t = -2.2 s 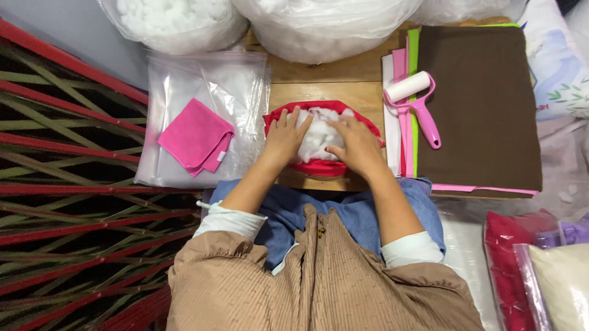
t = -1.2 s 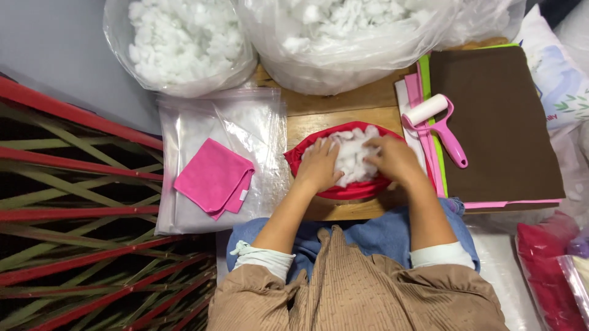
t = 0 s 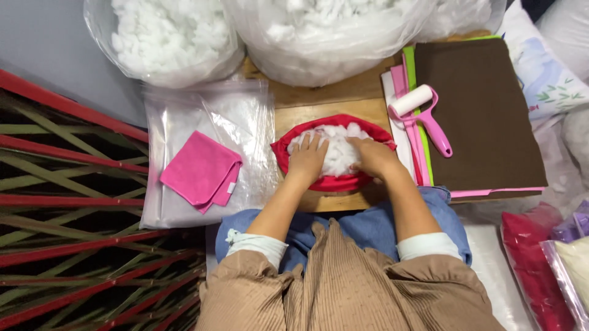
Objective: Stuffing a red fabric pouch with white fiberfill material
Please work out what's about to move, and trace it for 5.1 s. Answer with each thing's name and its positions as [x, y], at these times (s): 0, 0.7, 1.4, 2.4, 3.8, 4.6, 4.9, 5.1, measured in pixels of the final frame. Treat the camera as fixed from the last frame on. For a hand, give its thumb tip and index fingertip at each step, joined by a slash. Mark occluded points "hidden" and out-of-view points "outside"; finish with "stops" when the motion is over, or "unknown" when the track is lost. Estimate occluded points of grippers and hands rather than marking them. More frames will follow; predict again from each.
handful of white fiberfill: hidden hidden outside [341, 138] hidden hidden hidden hidden
left hand: [318, 171]/[325, 141] [332, 174]/[334, 137] outside [328, 160]/[325, 124] [322, 168]/[327, 153] [322, 168]/[327, 155] [345, 200]/[348, 195] [348, 192]/[347, 190]
right hand: [353, 167]/[349, 141] [356, 142]/[356, 124] outside [361, 147]/[354, 131] [342, 160]/[337, 143] [351, 160]/[349, 139] [363, 196]/[364, 195] [363, 191]/[362, 192]

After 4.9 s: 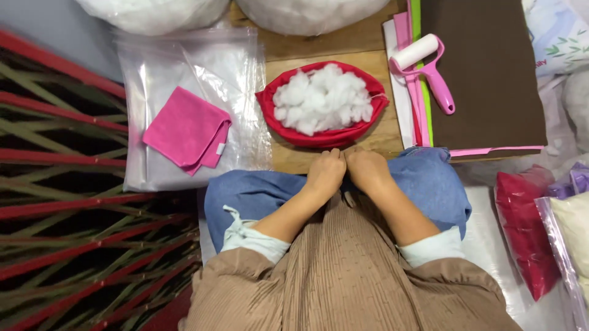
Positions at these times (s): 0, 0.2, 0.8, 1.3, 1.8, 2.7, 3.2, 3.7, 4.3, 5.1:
left hand: [335, 165]/[338, 159] [338, 156]/[338, 155] [300, 124]/[288, 95] [302, 125]/[297, 99] [298, 122]/[298, 92] [303, 109]/[303, 101] [309, 96]/[312, 78] [314, 122]/[306, 90] [280, 129]/[291, 82] [286, 107]/[298, 88]
right hand: [354, 160]/[354, 160] [354, 156]/[353, 157] [350, 108]/[347, 100] [336, 106]/[332, 94] [319, 130]/[314, 96] [333, 107]/[326, 92] [335, 100]/[324, 66] [342, 121]/[335, 86] [328, 116]/[327, 74] [305, 125]/[303, 95]

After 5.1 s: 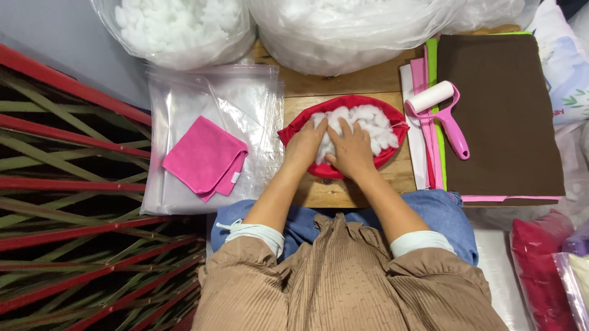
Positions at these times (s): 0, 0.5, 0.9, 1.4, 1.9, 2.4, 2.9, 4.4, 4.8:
left hand: [311, 137]/[324, 120] [343, 158]/[338, 124] [340, 145]/[336, 119] [342, 140]/[344, 115] [350, 72]/[351, 47] outside outside [341, 142]/[335, 116] [343, 147]/[333, 120]
right hand: [328, 156]/[328, 127] [355, 147]/[361, 120] [343, 137]/[343, 116] [355, 131]/[357, 110] [363, 76]/[370, 46] outside outside [349, 146]/[346, 114] [352, 154]/[347, 117]

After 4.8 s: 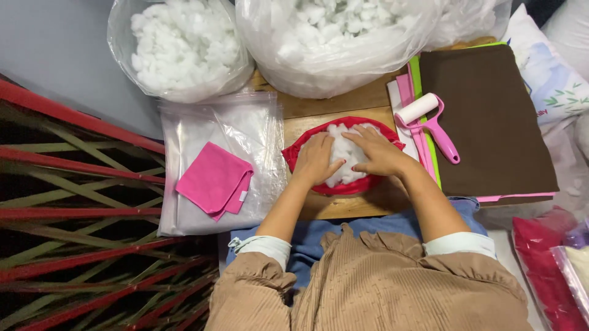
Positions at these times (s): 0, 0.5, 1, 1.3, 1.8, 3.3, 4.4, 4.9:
handful of white fiberfill: hidden hidden hidden hidden hidden outside [341, 142] hidden
left hand: [343, 163]/[332, 138] [331, 168]/[335, 146] [329, 159]/[337, 142] [329, 155]/[331, 149] [345, 179]/[339, 138] outside [331, 142]/[328, 141] [333, 147]/[331, 129]
right hand: [353, 169]/[345, 135] [358, 164]/[343, 139] [353, 167]/[345, 137] [357, 169]/[346, 137] [356, 163]/[357, 133] outside [360, 142]/[345, 138] [360, 150]/[357, 115]

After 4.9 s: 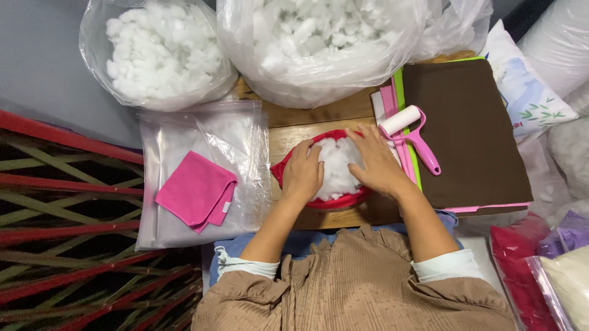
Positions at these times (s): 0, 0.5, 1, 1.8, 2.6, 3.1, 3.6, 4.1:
red fabric pouch: [331, 168] [331, 168] [331, 168] [331, 168] [338, 162] [342, 150] [337, 149] [335, 150]
left hand: [323, 165]/[321, 147] [318, 196]/[322, 150] [311, 191]/[322, 149] [330, 180]/[328, 149] [290, 166]/[283, 162] [292, 147]/[291, 152] [282, 150]/[282, 146] [282, 150]/[287, 143]
right hand: [350, 169]/[348, 133] [337, 177]/[336, 140] [345, 184]/[331, 143] [348, 177]/[333, 144] [386, 151]/[392, 142] [385, 136]/[390, 138] [387, 139]/[389, 116] [389, 122]/[388, 114]

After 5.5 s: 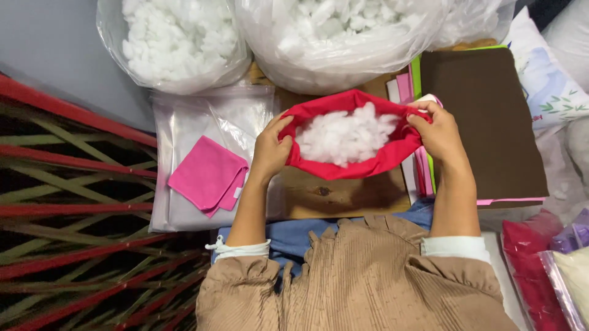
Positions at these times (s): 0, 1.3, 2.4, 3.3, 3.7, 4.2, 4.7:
red fabric pouch: [348, 136] [331, 154] [336, 164] [338, 156] stops
left hand: [287, 145]/[292, 122] [295, 166]/[269, 157] [318, 154]/[302, 141] [291, 171]/[296, 138] [335, 149]/[334, 126] [331, 145]/[332, 125] [323, 143]/[324, 127]
right hand: [404, 123]/[403, 110] [369, 143]/[375, 132] [363, 153]/[368, 139] [383, 138]/[386, 131] [347, 138]/[346, 115] [340, 145]/[339, 123] [341, 138]/[337, 119]

